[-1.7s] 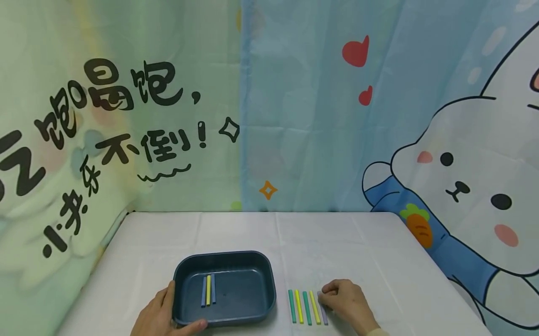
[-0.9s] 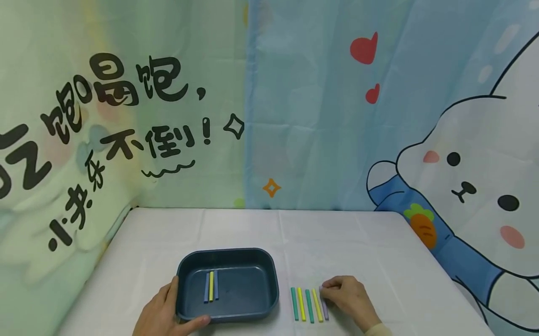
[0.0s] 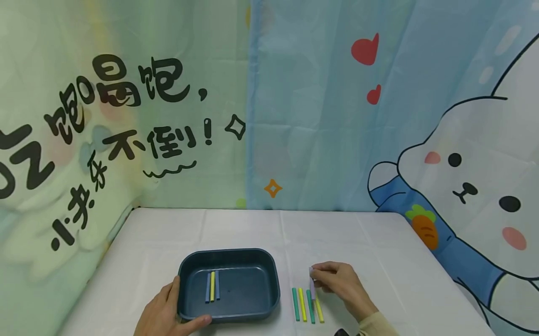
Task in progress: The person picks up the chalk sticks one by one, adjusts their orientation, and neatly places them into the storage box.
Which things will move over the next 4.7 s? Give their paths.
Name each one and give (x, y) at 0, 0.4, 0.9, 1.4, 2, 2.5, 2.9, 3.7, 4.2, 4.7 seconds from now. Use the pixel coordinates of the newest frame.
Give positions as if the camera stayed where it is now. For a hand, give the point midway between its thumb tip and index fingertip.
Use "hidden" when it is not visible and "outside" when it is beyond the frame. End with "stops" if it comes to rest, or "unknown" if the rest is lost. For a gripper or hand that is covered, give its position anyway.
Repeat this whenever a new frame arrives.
purple chalk stick: (312, 284) (299, 276) (276, 271) (253, 269) (235, 274) (227, 280) (221, 285) stops
right hand: (326, 263) (313, 256) (291, 252) (271, 250) (255, 257) (247, 263) (242, 268) (243, 269) (242, 267) (252, 262)

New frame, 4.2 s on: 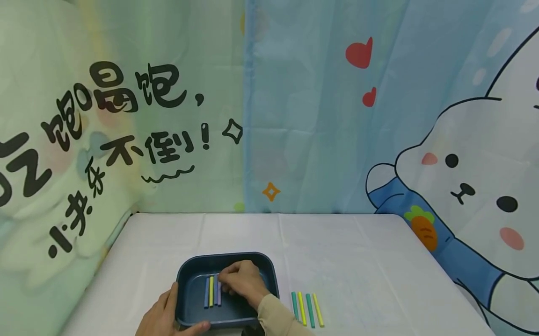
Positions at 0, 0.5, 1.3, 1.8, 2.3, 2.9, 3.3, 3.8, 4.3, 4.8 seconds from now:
pale yellow chalk stick: (318, 310) (318, 310) (318, 310) (318, 310) (318, 310) (318, 310) (319, 310) (319, 310) (317, 306) (308, 287)
right hand: (240, 271) (250, 266) (286, 251) (306, 252) (324, 264) (332, 283) (330, 287) (329, 289) (329, 284) (322, 268)

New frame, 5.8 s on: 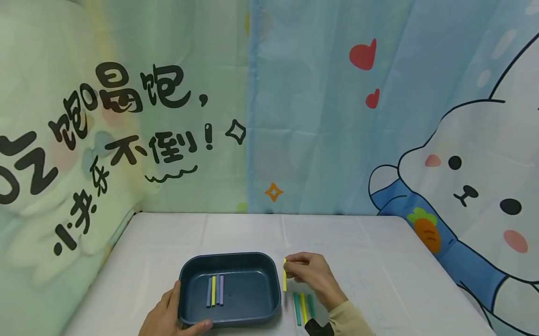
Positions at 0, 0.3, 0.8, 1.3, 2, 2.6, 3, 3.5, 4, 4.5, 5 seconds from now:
pale yellow chalk stick: (285, 274) (271, 273) (250, 274) (236, 280) (227, 286) (226, 289) stops
right hand: (301, 255) (289, 255) (269, 255) (257, 263) (249, 269) (248, 273) (247, 275) (247, 273) (255, 268) (269, 262) (292, 258)

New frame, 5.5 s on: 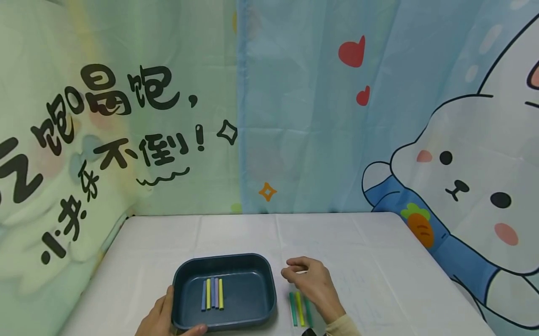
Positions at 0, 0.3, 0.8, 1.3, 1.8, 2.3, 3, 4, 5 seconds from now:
green chalk stick: (308, 311) (308, 311) (308, 311) (308, 311) (308, 311) (309, 310) (302, 304) (287, 293) (270, 284)
right hand: (301, 260) (313, 264) (324, 278) (323, 285) (321, 288) (319, 287) (315, 280) (302, 268) (285, 260)

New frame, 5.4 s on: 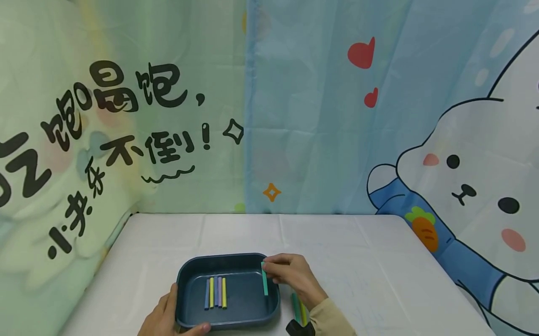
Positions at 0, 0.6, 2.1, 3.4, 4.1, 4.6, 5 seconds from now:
green chalk stick: (264, 279) (244, 272) (228, 291) stops
right hand: (280, 256) (262, 251) (248, 270) (250, 269) (271, 255) (301, 257) (314, 269)

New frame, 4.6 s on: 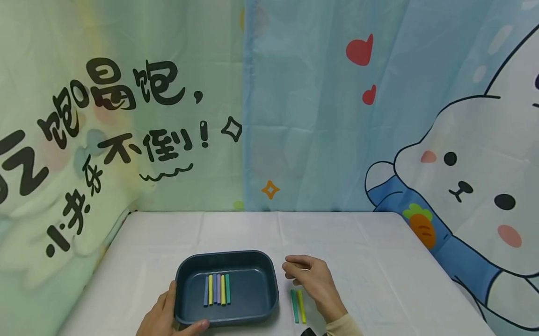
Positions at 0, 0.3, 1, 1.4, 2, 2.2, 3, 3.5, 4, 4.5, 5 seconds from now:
bright yellow chalk stick: (302, 307) (302, 307) (302, 307) (302, 307) (300, 298) (294, 291) (268, 281) (257, 280) (243, 279) (237, 284) (233, 286)
right hand: (300, 254) (313, 266) (316, 282) (314, 284) (312, 273) (307, 267) (284, 256) (273, 255) (261, 254) (256, 260) (252, 263)

